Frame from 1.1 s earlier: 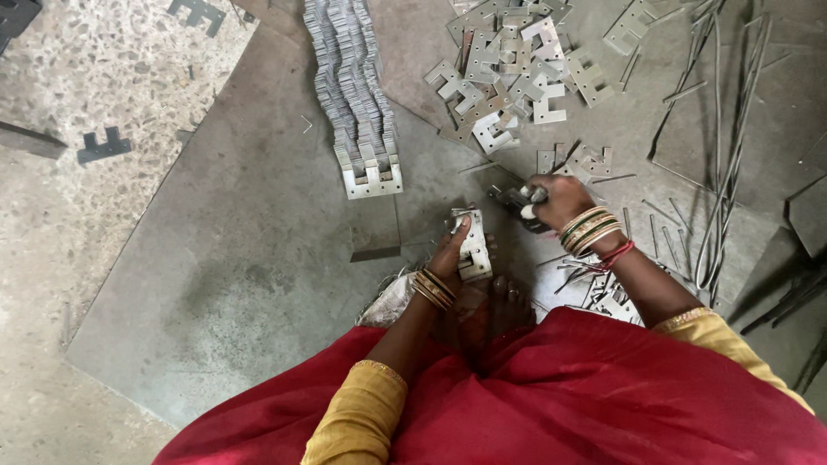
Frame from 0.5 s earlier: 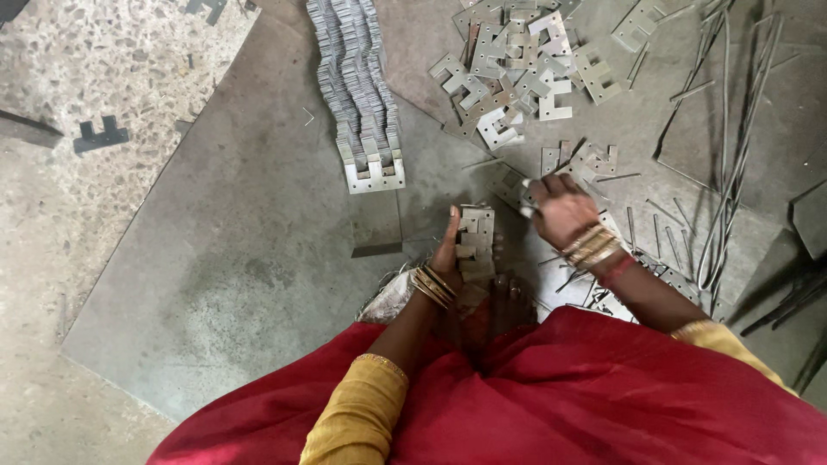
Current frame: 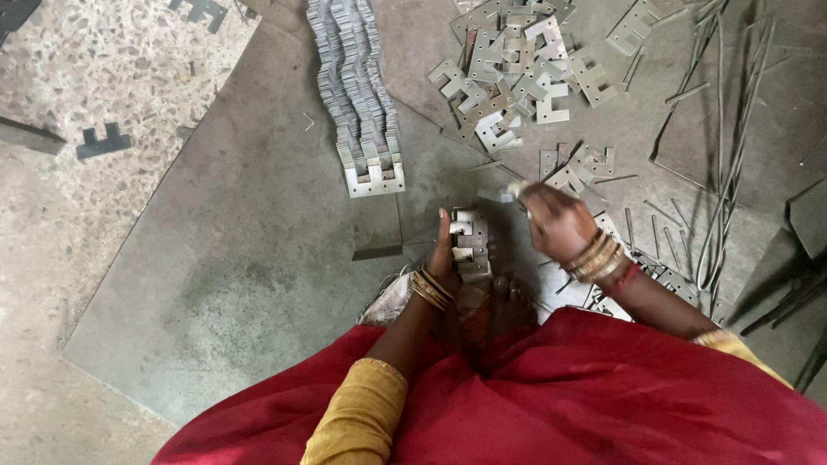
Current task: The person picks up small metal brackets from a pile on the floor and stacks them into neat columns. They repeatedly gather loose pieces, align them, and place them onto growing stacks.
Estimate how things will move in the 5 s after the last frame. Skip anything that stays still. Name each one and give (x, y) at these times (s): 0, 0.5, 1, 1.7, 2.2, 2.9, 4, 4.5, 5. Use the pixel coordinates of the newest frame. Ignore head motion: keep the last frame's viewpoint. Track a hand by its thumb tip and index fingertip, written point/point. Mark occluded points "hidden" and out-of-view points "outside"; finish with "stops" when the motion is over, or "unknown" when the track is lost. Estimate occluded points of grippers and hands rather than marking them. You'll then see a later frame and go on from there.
stack of E-shaped metal brackets: (470, 245) (473, 249) (473, 251) (475, 254) (475, 254) (470, 259) (476, 252) (465, 249) (537, 228)
gray E-shaped metal bracket: hidden hidden hidden (567, 178) (520, 223) hidden hidden hidden hidden
brownish E-shaped metal bracket: (593, 161) (593, 161) (593, 161) (593, 161) (593, 161) hidden (538, 194) hidden hidden
left hand: (440, 210)/(483, 226) (440, 208)/(489, 222) (453, 213)/(490, 230) (451, 216)/(489, 238) (458, 211)/(490, 233) (463, 222)/(492, 237) (476, 238)/(481, 227) (473, 240)/(482, 243) (512, 221)/(515, 218)
right hand: (536, 209)/(522, 191) (551, 208)/(520, 187) (575, 190)/(550, 180) (589, 179)/(581, 156) (546, 217)/(546, 206) (587, 188)/(583, 175) (533, 214)/(531, 196) (555, 217)/(528, 203) (528, 246)/(544, 201)

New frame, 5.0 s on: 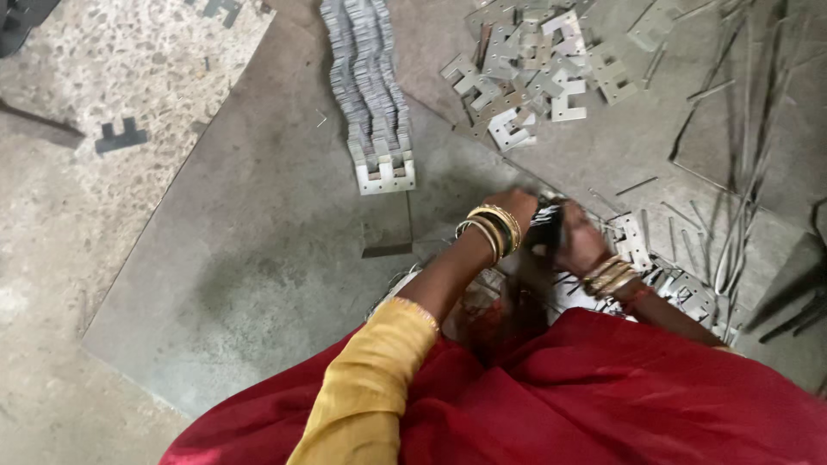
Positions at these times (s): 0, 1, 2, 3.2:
stack of E-shaped metal brackets: (545, 226) (518, 214) (533, 213) (394, 197)
left hand: (521, 219)/(523, 216) (471, 177)/(489, 161) (516, 225)/(515, 201) (396, 215)/(384, 186)
right hand: (536, 244)/(553, 199) (523, 236)/(542, 183) (529, 230)/(559, 183) (533, 240)/(550, 206)

